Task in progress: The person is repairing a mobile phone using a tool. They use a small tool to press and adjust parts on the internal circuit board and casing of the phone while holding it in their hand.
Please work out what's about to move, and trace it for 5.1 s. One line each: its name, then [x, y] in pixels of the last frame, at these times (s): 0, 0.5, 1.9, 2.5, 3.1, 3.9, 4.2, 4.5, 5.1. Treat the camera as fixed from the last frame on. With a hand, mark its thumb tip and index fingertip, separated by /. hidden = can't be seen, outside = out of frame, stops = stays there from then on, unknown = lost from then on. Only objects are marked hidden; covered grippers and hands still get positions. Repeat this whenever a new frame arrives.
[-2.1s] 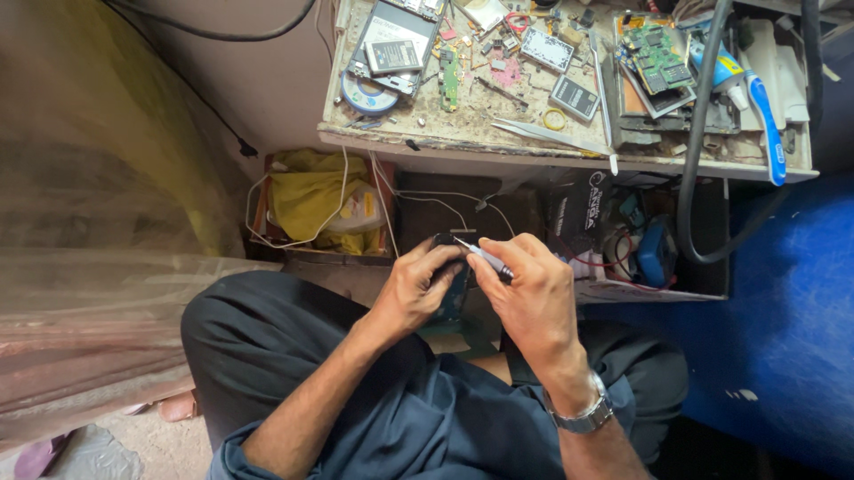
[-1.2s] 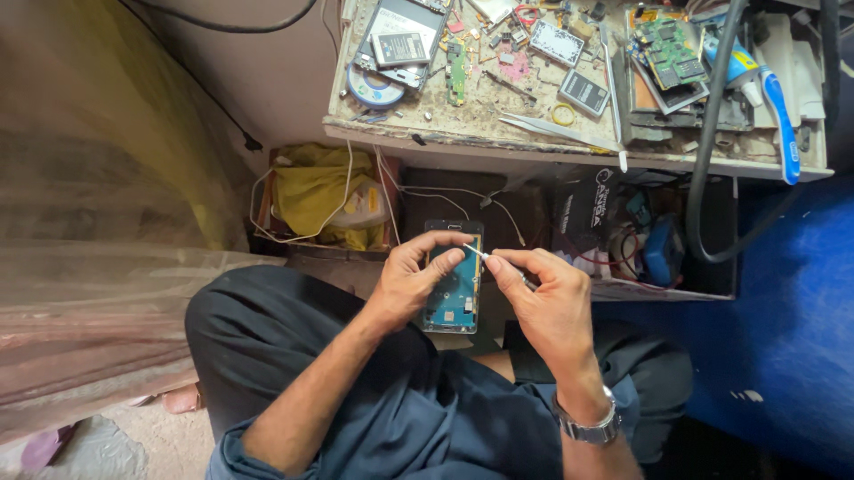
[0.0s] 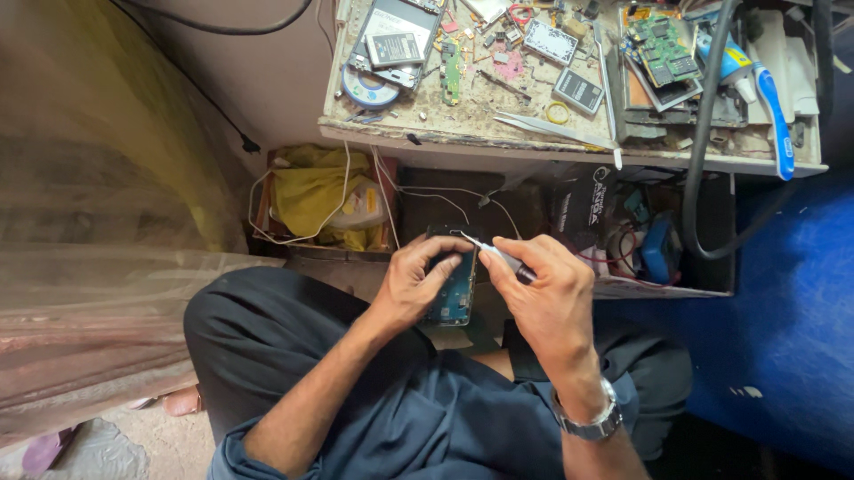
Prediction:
opened phone with teal circuit board: [452, 277] [450, 280] [444, 245] [445, 243] [446, 243] [452, 279] [452, 260] [447, 263] [447, 266]
small silver screwdriver: [499, 255] [491, 255] [476, 254] [479, 258] [481, 257] [518, 252] [602, 87] [562, 22] outside
silver rectangular phone plate: [550, 41] [550, 41] [550, 41] [550, 41] [550, 41] [550, 41] [550, 41] [546, 27] outside
left hand: [454, 260]/[464, 247] [458, 262]/[465, 251] [431, 273]/[459, 242] [431, 269]/[459, 242] [429, 276]/[456, 241] [443, 264]/[448, 254] [427, 246]/[432, 232] stops
right hand: [487, 256]/[499, 240] [477, 252]/[489, 238] [476, 254]/[476, 253] [482, 249]/[476, 250] [471, 260]/[473, 244] [493, 261]/[497, 249] [573, 92]/[584, 79] [548, 50]/[557, 5] outside

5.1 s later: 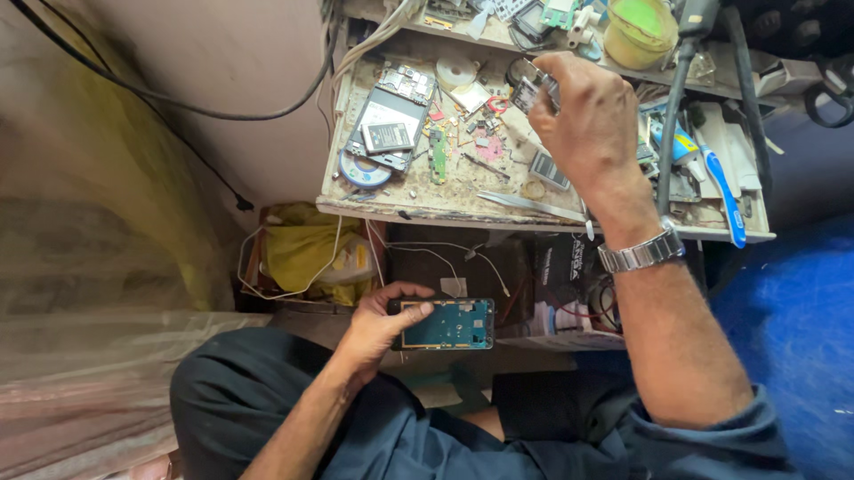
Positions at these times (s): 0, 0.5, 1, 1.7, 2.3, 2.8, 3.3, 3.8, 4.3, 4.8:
small silver screwdriver: [544, 83] [418, 94] [569, 97] [549, 131] [528, 120] [509, 158] [486, 150] [497, 158] [525, 154] [496, 160]
silver rectangular phone plate: [528, 92] [408, 90] [401, 110] stops
right hand: [541, 87]/[540, 56] [416, 113]/[403, 91] [552, 112]/[551, 106] [537, 148]/[543, 135] [512, 128]/[534, 121] [489, 171]/[493, 163] [465, 154]/[479, 152] [479, 172]/[485, 161] [499, 167]/[506, 160] [482, 169]/[490, 163]

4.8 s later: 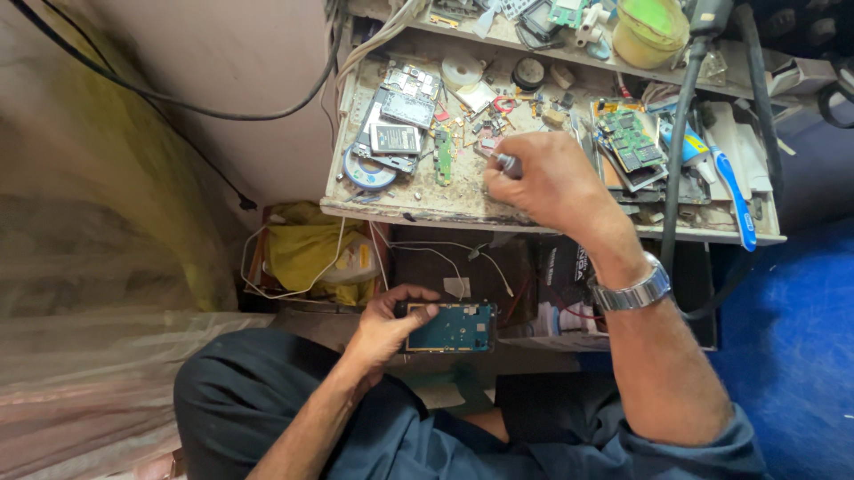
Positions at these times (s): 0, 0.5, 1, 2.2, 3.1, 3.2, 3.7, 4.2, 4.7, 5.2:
small silver screwdriver: [503, 161] [527, 135] [497, 152] [540, 118] [488, 178] [483, 185] [544, 122] [532, 99] [508, 111] [532, 114]
right hand: [489, 170]/[497, 164] [506, 147]/[512, 141] [481, 159]/[493, 151] [526, 128]/[540, 125] [465, 196]/[471, 184] [461, 202]/[465, 192] [524, 130]/[538, 133] [513, 113]/[529, 111] [491, 129]/[495, 117] [519, 121]/[503, 109]

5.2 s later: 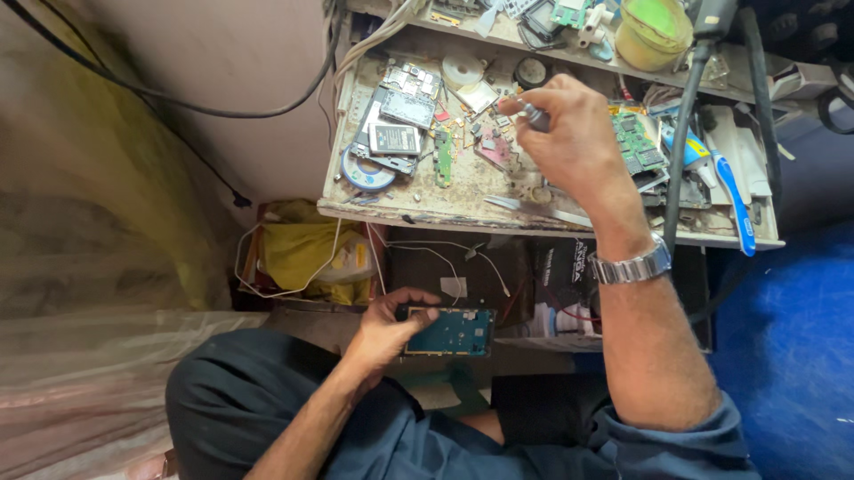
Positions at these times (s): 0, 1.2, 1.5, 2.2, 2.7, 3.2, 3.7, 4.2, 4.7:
small silver screwdriver: [531, 113] [497, 85] [501, 80] [497, 66] [458, 87] [569, 82] [566, 100] [555, 97] [546, 98]
small white square panel: [476, 96] [476, 96] [473, 95] hidden hidden [443, 90] stops
right hand: [518, 120]/[502, 108] [467, 114]/[501, 93] [477, 113]/[499, 101] [501, 75]/[517, 65] [471, 78]/[474, 83] [554, 99]/[556, 89] [562, 128]/[566, 103] [551, 115]/[562, 101] [550, 113]/[562, 101]

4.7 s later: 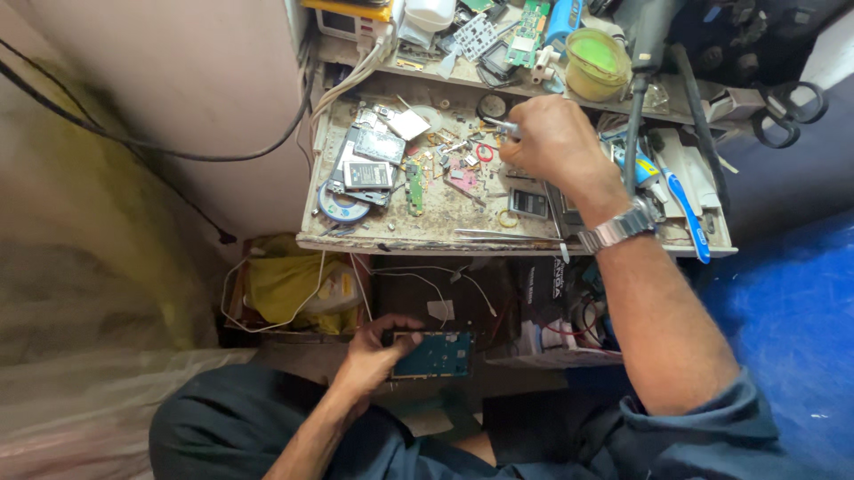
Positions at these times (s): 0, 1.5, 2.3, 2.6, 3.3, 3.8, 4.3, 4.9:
opened phone with teal circuit board: [428, 355] [440, 341] [451, 339] stops
small silver screwdriver: [506, 127] [491, 340] [471, 363] [464, 365] stops
left hand: [417, 340]/[418, 330] [426, 341]/[435, 327] [421, 338]/[431, 345] stops
right hand: [511, 140]/[521, 129] [455, 339]/[456, 331] [464, 376]/[466, 344] [456, 371]/[463, 349] stops

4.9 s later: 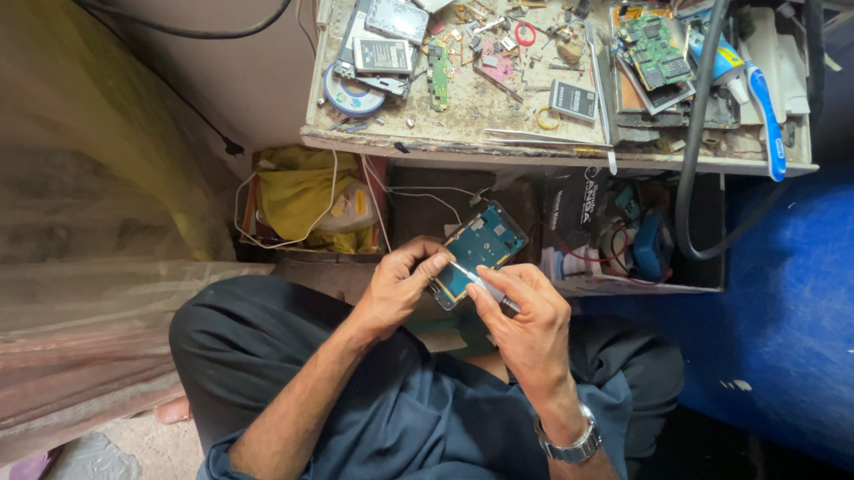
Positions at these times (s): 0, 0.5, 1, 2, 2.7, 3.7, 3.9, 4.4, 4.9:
opened phone with teal circuit board: [472, 255] [468, 246] [455, 228] [456, 288] [459, 284] [465, 272] stops
small silver screwdriver: [486, 287] [521, 272] [517, 256] [507, 314] [500, 306] [497, 299] [490, 297] [495, 303] [489, 299]
left hand: [444, 259]/[452, 263] [441, 264]/[452, 253] [447, 253]/[454, 210] [463, 297]/[466, 279] [467, 294]/[471, 278] [459, 290]/[472, 258] stops
right hand: [472, 290]/[480, 267] [508, 269]/[518, 252] [506, 256]/[522, 246] [494, 310]/[506, 296] [493, 302]/[502, 291] [486, 301]/[491, 284] [485, 292]/[485, 291] [482, 299]/[481, 288] [477, 299]/[480, 294]

